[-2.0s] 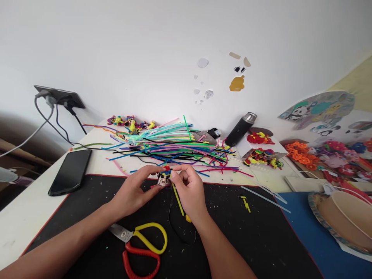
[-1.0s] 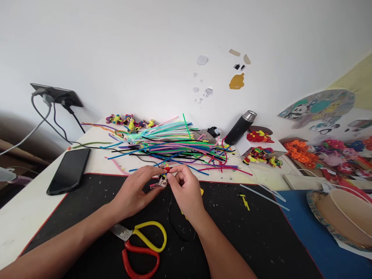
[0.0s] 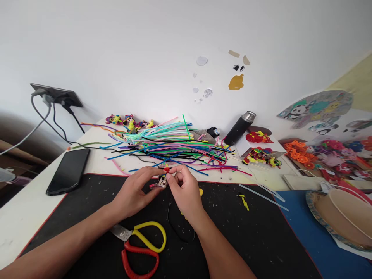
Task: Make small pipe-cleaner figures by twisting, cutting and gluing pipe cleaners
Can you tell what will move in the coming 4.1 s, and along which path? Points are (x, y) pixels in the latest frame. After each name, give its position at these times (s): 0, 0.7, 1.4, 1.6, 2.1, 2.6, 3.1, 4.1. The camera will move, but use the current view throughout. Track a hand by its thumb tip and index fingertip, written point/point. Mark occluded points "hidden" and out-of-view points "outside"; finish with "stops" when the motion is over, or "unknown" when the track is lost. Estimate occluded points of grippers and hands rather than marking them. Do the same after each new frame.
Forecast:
left hand: (161, 184)/(165, 175) (161, 184)/(164, 175) (161, 181)/(159, 167) (161, 182)/(160, 169) (161, 183)/(159, 168) (161, 181)/(158, 168) (161, 181)/(158, 168) (161, 181)/(162, 168)

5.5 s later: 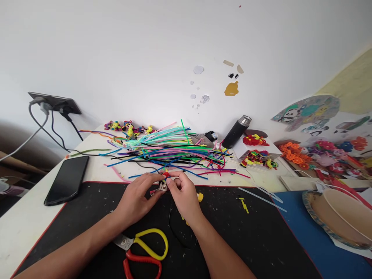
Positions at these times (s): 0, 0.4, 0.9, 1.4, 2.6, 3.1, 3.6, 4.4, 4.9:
small multicolored pipe-cleaner figure with white face: (163, 184) (164, 184) (164, 180) (164, 178) (164, 183) (164, 183) (165, 184) (160, 173) (160, 176)
left hand: (162, 189)/(166, 180) (162, 188)/(165, 179) (163, 186)/(162, 176) (163, 185)/(161, 175) (163, 187)/(166, 179) (162, 187)/(166, 180) (163, 188)/(166, 182) (159, 180)/(155, 168) (160, 184)/(155, 171)

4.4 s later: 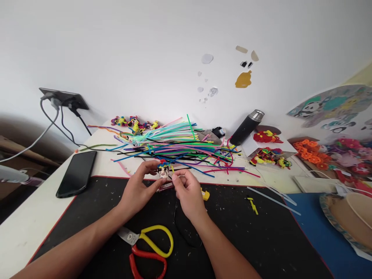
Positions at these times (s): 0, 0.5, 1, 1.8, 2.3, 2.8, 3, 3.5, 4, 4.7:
small multicolored pipe-cleaner figure with white face: (164, 171) (164, 174) (164, 174) (163, 176) (163, 175) (163, 176) (163, 175) (163, 176) (162, 176) (161, 179)
left hand: (163, 178)/(159, 166) (165, 182)/(159, 169) (165, 183)/(160, 170) (163, 185)/(164, 170) (164, 185)/(163, 171) (164, 184)/(163, 172) (163, 184)/(162, 172) (165, 188)/(163, 167) (155, 169)/(160, 167) (158, 172)/(161, 167)
right hand: (171, 176)/(172, 179) (168, 177)/(167, 181) (168, 178)/(167, 189) (167, 179)/(167, 188) (167, 179)/(167, 187) (166, 178)/(166, 187) (166, 179)/(166, 188) (167, 178)/(167, 188) (166, 179)/(172, 191) (164, 182)/(168, 191)

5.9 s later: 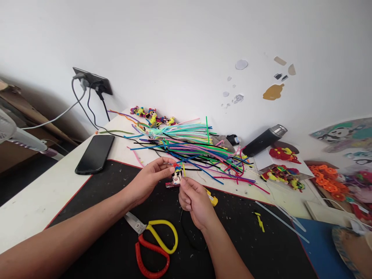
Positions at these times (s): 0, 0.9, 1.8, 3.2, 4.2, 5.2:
small multicolored pipe-cleaner figure with white face: (177, 174) (183, 170) (180, 172) (180, 171) (177, 169) (179, 172)
left hand: (177, 168)/(176, 164) (178, 177)/(180, 169) (176, 175)/(178, 167) (174, 173)/(177, 166) (173, 170)/(174, 160) (175, 173)/(177, 165)
right hand: (181, 178)/(183, 190) (189, 176)/(185, 185) (185, 177)/(179, 186) (184, 177)/(175, 185) (186, 175)/(181, 179) (181, 178)/(179, 181)

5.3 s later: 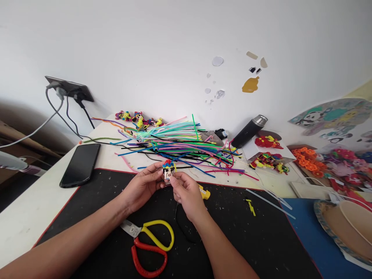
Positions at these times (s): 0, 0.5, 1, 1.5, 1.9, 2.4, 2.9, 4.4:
left hand: (164, 172)/(166, 165) (166, 175)/(168, 164) (167, 175)/(168, 165) (168, 175)/(168, 165) (166, 174)/(168, 166) (168, 175)/(169, 166) (164, 172)/(168, 166) (163, 180)/(168, 158)
right hand: (171, 176)/(170, 180) (171, 175)/(171, 180) (170, 177)/(170, 181) (170, 177)/(170, 182) (170, 177)/(171, 181) (169, 176)/(170, 181) (176, 172)/(173, 180) (161, 176)/(165, 181)

